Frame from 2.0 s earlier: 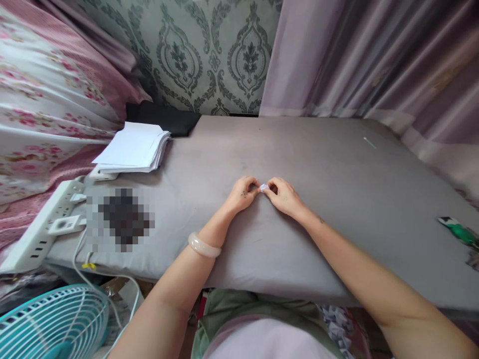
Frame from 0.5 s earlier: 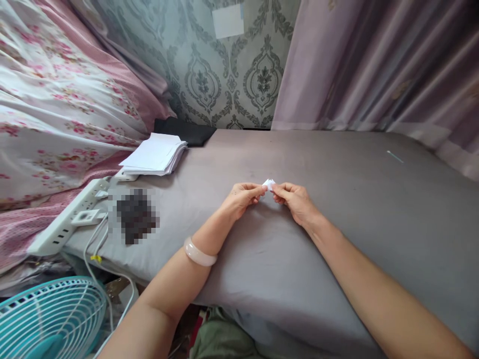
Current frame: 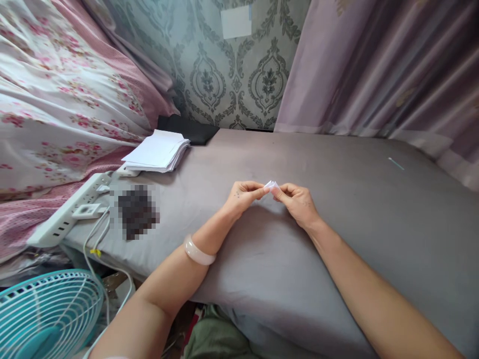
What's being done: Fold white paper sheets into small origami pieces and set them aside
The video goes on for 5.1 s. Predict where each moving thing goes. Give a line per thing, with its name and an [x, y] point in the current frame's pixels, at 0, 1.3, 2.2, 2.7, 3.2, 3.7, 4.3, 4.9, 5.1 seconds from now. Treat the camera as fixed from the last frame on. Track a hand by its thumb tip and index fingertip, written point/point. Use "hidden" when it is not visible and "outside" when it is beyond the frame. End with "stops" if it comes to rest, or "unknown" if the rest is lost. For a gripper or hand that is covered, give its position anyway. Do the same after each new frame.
small white origami piece: [270, 186] [267, 197] [269, 198] [269, 197] [270, 197] [266, 189] [263, 191] stops
left hand: [272, 190]/[269, 191] [269, 199]/[272, 197] [255, 193]/[262, 190] [252, 194]/[263, 195] [263, 191]/[263, 197] [260, 191]/[265, 185] [255, 187]/[256, 183] [260, 182]/[261, 182] [263, 182]/[261, 184]
right hand: [271, 188]/[273, 196] [273, 197]/[267, 196] [281, 201]/[278, 200] [288, 201]/[274, 197] [283, 204]/[274, 203] [269, 199]/[266, 200] [264, 203]/[261, 207] [266, 202]/[264, 207] [268, 202]/[265, 207]

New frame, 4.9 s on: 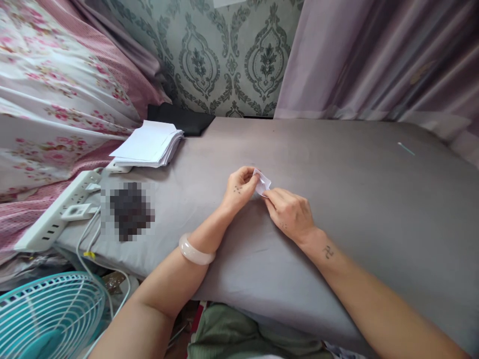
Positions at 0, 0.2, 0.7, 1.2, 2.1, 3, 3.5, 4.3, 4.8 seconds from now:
small white origami piece: [263, 182] [262, 183] [259, 182] [260, 184] [270, 194] [271, 199] [267, 185] [266, 185] [261, 183]
left hand: [261, 174]/[261, 174] [264, 174]/[261, 177] [256, 169]/[256, 175] [258, 174]/[259, 179] [269, 184]/[271, 188] [269, 188]/[271, 191] [264, 179]/[267, 182] [264, 188]/[267, 186] [266, 177]/[261, 175]
right hand: [267, 196]/[265, 201] [270, 196]/[266, 201] [263, 198]/[260, 199] [266, 197]/[262, 198] [274, 187]/[269, 188] [271, 188]/[273, 195] [267, 190]/[266, 195] [272, 187]/[270, 190] [268, 195]/[262, 197]

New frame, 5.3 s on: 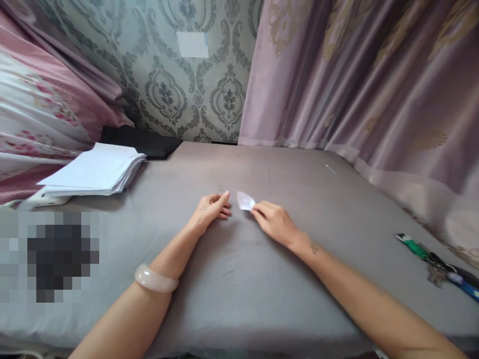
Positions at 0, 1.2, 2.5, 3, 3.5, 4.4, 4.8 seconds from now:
small white origami piece: [245, 201] [311, 169] stops
white paper sheet: [94, 168] [94, 168] [94, 168] [94, 168] [107, 161] [101, 160] [157, 143]
left hand: [232, 194]/[231, 203] [227, 199]/[229, 203] [205, 195]/[210, 196] [111, 168]/[106, 162] [118, 170]/[100, 164] [91, 163]/[89, 165] [138, 133]/[146, 138]
right hand: [256, 210]/[253, 212] [322, 189]/[319, 183] [232, 212]/[229, 212] [231, 213]/[228, 212] stops

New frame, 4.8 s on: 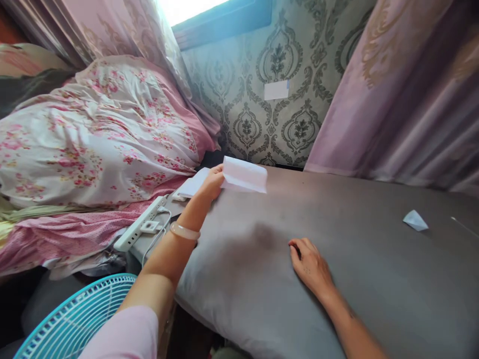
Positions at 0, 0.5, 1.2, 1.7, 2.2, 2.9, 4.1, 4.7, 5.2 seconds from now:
white paper sheet: [244, 176] [296, 258] [291, 249] [290, 248] [289, 249] [296, 252] [305, 245] [306, 234] [303, 236]
left hand: [235, 170]/[237, 171] [279, 253]/[281, 251] [297, 242]/[302, 242] [288, 236]/[283, 219] [278, 220]/[275, 209] [282, 231]/[290, 231] [278, 240]/[284, 243] [283, 236]/[278, 241] [281, 236]/[275, 237]
right hand: [293, 248]/[288, 247] [320, 239]/[316, 235] [281, 252]/[277, 233] [281, 253]/[280, 235] [282, 253]/[280, 235] [287, 256]/[285, 238] [340, 281]/[317, 256] [322, 252]/[322, 258] [324, 251]/[331, 263]

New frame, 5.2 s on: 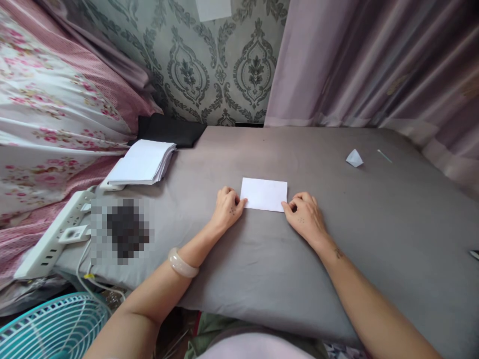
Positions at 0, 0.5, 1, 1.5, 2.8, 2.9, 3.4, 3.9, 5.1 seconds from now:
left hand: [244, 200]/[239, 202] [267, 204]/[273, 195] [256, 192]/[248, 179] [269, 210]/[267, 207] [250, 193]/[249, 195] [253, 194]/[251, 189] [273, 209]/[270, 191] [266, 211]/[266, 191] [246, 208]/[257, 198]
right hand: [284, 203]/[290, 212] [283, 205]/[271, 199] [284, 204]/[272, 201] [285, 201]/[277, 193] [279, 197]/[275, 197] [278, 197]/[275, 196] [284, 214]/[283, 201] [247, 196]/[240, 183] [288, 206]/[273, 200]

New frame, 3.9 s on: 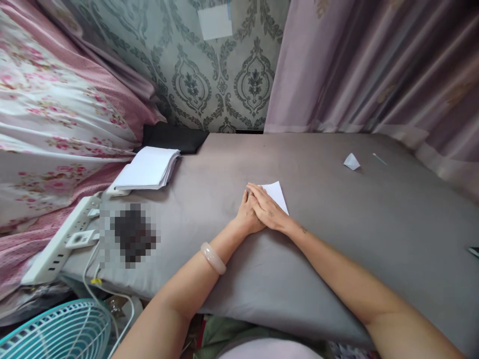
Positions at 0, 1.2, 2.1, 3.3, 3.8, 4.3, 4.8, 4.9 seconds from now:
left hand: [270, 213]/[269, 194] [250, 210]/[261, 201] [243, 209]/[263, 207] [270, 223]/[266, 210] [269, 215]/[268, 207] [270, 223]/[268, 208] [270, 229]/[268, 209] [270, 228]/[268, 209]
right hand: [251, 198]/[245, 186] [291, 207]/[276, 202] [294, 211]/[279, 206] [279, 219]/[283, 219] [280, 223]/[280, 216] [279, 218]/[277, 214] [291, 217]/[285, 222] [292, 220]/[287, 224]

